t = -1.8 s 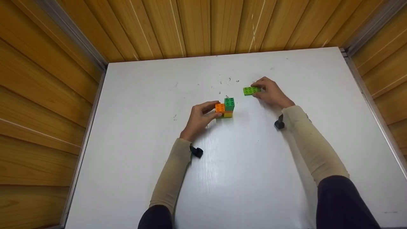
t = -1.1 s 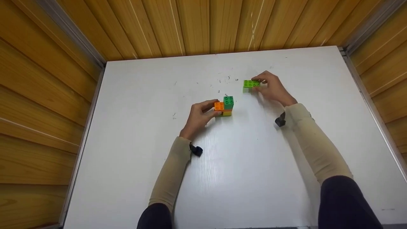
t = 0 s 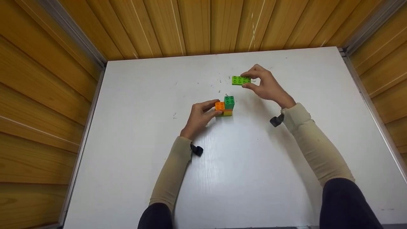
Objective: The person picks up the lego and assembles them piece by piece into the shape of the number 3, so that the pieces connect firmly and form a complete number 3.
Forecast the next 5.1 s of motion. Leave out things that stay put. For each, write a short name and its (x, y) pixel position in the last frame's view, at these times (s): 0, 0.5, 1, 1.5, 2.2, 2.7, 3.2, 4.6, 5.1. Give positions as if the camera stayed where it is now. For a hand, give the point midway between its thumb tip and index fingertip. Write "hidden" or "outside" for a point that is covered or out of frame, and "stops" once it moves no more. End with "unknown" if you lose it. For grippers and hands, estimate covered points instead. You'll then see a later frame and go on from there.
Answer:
lime green flat lego brick: (241, 80) (236, 82) (230, 86) (227, 90) (225, 95) (224, 98) stops
right hand: (245, 84) (239, 86) (234, 89) (231, 94) (229, 99) stops

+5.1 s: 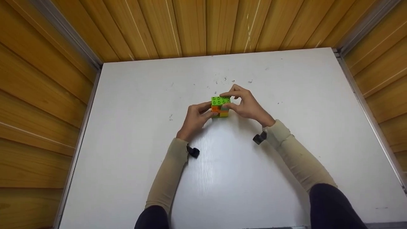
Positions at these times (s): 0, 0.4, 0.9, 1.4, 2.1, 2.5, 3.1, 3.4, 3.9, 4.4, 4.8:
lime green flat lego brick: (221, 101) (221, 101) (221, 101) (221, 100) (223, 96) (224, 90) (225, 87) (224, 87) (224, 86) (222, 88) (222, 90)
multicolored lego assembly: (222, 109) (222, 109) (222, 109) (221, 109) (223, 107) (224, 104) stops
right hand: (224, 103) (227, 102) (229, 106) (229, 108) (231, 106) (233, 103) stops

